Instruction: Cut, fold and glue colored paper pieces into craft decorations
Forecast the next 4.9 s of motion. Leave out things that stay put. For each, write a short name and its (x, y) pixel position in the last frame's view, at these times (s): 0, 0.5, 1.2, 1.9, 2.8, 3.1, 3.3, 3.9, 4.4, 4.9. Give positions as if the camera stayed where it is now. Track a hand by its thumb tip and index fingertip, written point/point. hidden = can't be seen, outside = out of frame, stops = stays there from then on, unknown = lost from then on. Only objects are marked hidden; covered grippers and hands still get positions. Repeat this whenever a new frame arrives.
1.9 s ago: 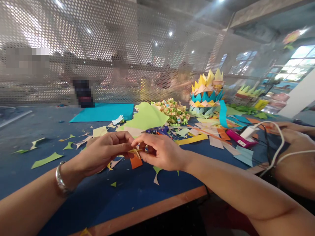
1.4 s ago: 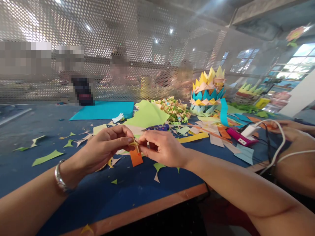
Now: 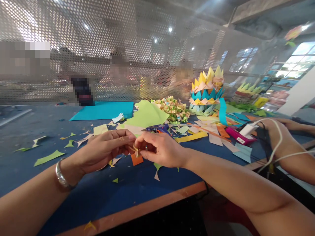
small folded yellow paper ornament: (135, 150) (137, 145) (138, 143) (138, 143) (137, 145) (136, 144) (136, 144) (137, 142) stops
left hand: (137, 139)/(136, 144) (137, 144)/(138, 137) (138, 151)/(137, 140) (136, 143)/(135, 140) (137, 143)/(131, 141) (136, 143)/(131, 144) (135, 146)/(132, 143) (132, 146)/(135, 148) (140, 147)/(136, 145) (134, 144)/(136, 144)
right hand: (140, 154)/(139, 151) (142, 149)/(140, 145) (141, 146)/(142, 145) (141, 147)/(140, 145) (140, 148)/(140, 148) (139, 148)/(139, 147) (139, 148)/(140, 148) (139, 146)/(140, 146) (140, 145)/(140, 145) (139, 145)/(139, 144)

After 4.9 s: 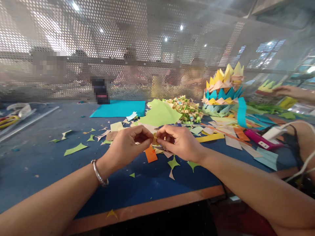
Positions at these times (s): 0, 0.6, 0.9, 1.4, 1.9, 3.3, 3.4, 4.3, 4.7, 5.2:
small folded yellow paper ornament: (155, 138) (155, 139) (155, 140) (153, 142) (155, 143) (156, 148) (156, 148) (146, 133) stops
left hand: (152, 141)/(153, 141) (151, 143)/(153, 145) (150, 142)/(154, 143) (148, 144)/(152, 145) (151, 145)/(154, 146) (152, 148)/(154, 151) (152, 148)/(154, 151) (143, 133)/(141, 134) stops
right hand: (156, 142)/(157, 141) (156, 143)/(158, 143) (158, 142)/(157, 142) (156, 145)/(155, 145) (158, 144)/(157, 147) (158, 146)/(158, 151) (157, 145)/(159, 151) (159, 152)/(158, 153) (157, 153)/(154, 154) (154, 151)/(154, 151)

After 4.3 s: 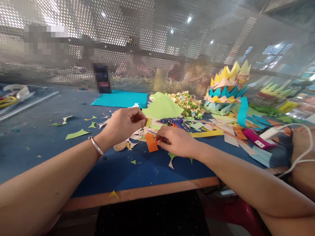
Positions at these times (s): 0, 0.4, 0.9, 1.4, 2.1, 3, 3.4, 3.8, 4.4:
small folded yellow paper ornament: (149, 123) (148, 122) (149, 122) (149, 122) (149, 123) (149, 124) (148, 119) (147, 119) (142, 108)
blue hot glue gun: (174, 123) (174, 123) (174, 123) (174, 123) (174, 123) (174, 123) (174, 123) (173, 122) (183, 100)
left hand: (146, 122)/(144, 123) (146, 122)/(144, 123) (146, 123)/(145, 123) (146, 123)/(145, 123) (147, 123)/(145, 124) (149, 124)/(146, 124) (145, 120)/(144, 119) (146, 119)/(144, 119) (141, 111)/(138, 110)
right hand: (159, 142)/(158, 143) (158, 143)/(155, 144) (156, 140)/(155, 141) (158, 140)/(155, 140) (155, 146)/(154, 146) (156, 139)/(155, 139) (173, 124)/(177, 127) (177, 130)/(185, 130) (185, 107)/(187, 109)

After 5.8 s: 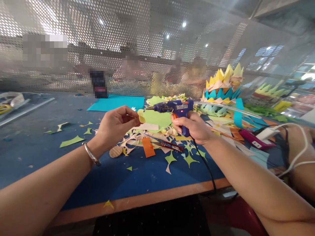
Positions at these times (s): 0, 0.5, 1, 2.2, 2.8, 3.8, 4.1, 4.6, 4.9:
small folded yellow paper ornament: (141, 117) (143, 120) (143, 120) (136, 110) (141, 115) (145, 121) (146, 124) stops
blue hot glue gun: (177, 109) (172, 115) (173, 115) (172, 117) (168, 127) (168, 124) stops
left hand: (142, 121)/(137, 119) (143, 123)/(139, 120) (142, 122)/(139, 121) (136, 116)/(134, 114) (140, 119)/(137, 118) (142, 124)/(142, 123) (143, 127)/(143, 125) (146, 128)/(144, 127) (146, 128)/(144, 127)
right hand: (173, 121)/(176, 126) (168, 125)/(179, 133) (168, 125)/(179, 132) (165, 122)/(174, 130) (169, 124)/(180, 130) (155, 145)/(155, 147) (157, 142)/(156, 143) (161, 144)/(160, 146) (163, 145)/(162, 148)

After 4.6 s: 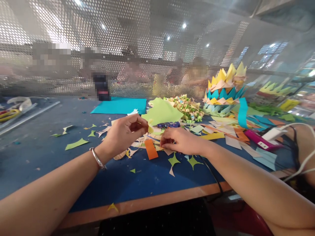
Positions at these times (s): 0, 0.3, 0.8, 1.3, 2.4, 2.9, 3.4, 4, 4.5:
small folded yellow paper ornament: (150, 128) (150, 128) (152, 130) (155, 132) (157, 132) (157, 135) (158, 136) (156, 134) (155, 128)
left hand: (148, 130)/(146, 129) (149, 130)/(147, 129) (150, 131)/(146, 132) (152, 136)/(150, 136) (154, 138)/(152, 140) (154, 139)/(153, 140) (153, 140)/(153, 142) (153, 139)/(152, 139) (153, 132)/(150, 133)
right hand: (163, 146)/(163, 148) (166, 147)/(165, 150) (165, 145)/(164, 146) (163, 131)/(164, 131) (162, 134)/(160, 134) (161, 136)/(158, 135) (161, 136)/(159, 137) (161, 137)/(157, 134) (159, 134)/(162, 132)

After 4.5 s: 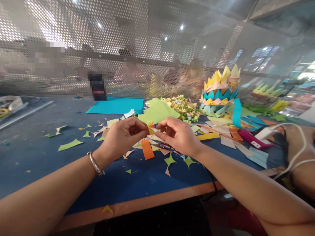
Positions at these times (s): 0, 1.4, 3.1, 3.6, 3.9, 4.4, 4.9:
small folded yellow paper ornament: (151, 128) (177, 109) hidden hidden hidden hidden hidden
pale yellow paper square: (113, 123) (113, 123) (113, 123) (113, 123) (116, 127) (119, 131) (128, 127)
left hand: (149, 132)/(146, 133) (136, 122)/(137, 121) unknown
right hand: (155, 134)/(158, 132) (177, 111)/(177, 114) (174, 126)/(180, 131) (174, 126)/(181, 131) (174, 126)/(181, 132) (174, 126)/(181, 131) (173, 123)/(177, 127)

